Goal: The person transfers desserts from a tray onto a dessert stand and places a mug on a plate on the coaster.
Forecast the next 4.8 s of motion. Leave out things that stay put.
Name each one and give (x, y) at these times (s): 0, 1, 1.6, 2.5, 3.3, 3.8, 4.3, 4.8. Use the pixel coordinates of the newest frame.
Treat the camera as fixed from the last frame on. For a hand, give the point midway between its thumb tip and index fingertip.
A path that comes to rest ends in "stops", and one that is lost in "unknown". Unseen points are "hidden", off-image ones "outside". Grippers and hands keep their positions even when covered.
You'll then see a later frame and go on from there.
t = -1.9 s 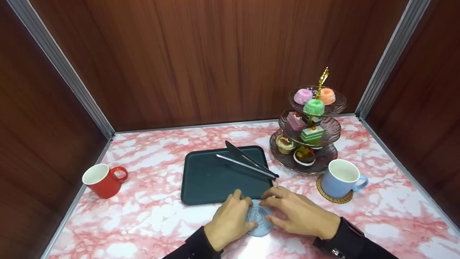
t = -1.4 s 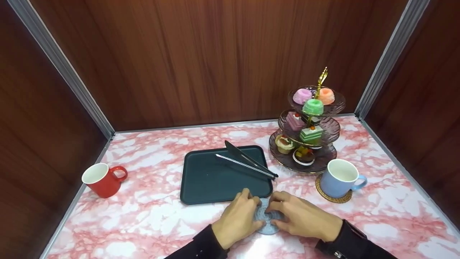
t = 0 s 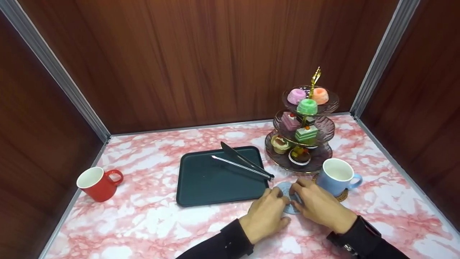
left hand: (291, 209) (294, 201) (285, 199) (229, 181) (167, 164) (126, 160) (105, 167) (98, 174)
right hand: (295, 196) (297, 189) (294, 187) (280, 178) (265, 173) (256, 173) (248, 172) (237, 174)

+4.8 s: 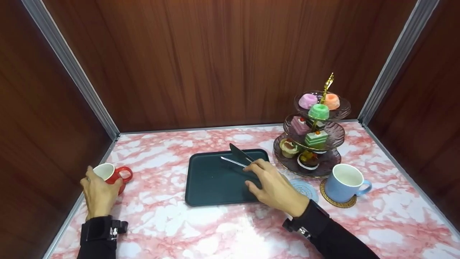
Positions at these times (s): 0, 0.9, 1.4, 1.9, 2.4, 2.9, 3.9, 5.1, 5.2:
red mug with white interior: (109, 179) (114, 178) (125, 174) (142, 169) (163, 167) (181, 168) (196, 172) (211, 173) (213, 173)
left hand: (110, 170) (115, 168) (125, 164) (145, 160) (166, 159) (185, 160) (201, 165) (216, 166) (218, 166)
right hand: (248, 175) (236, 177) (230, 175) (226, 173) (223, 172) (216, 171) (214, 174) (231, 173) (233, 173)

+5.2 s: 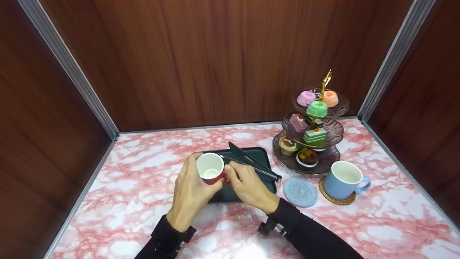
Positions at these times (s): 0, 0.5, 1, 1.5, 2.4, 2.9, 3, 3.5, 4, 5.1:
red mug with white interior: (211, 171) (223, 170) (235, 170) (248, 170) (270, 170) (284, 169) (286, 169) (293, 169) (299, 171) (303, 181)
left hand: (217, 164) (228, 164) (240, 165) (252, 166) (252, 168) (237, 169) (233, 169) (212, 170) (201, 172) (186, 173)
right hand: (231, 171) (244, 171) (257, 172) (270, 172) (293, 170) (306, 170) (309, 171) (313, 173) (320, 175) (323, 181)

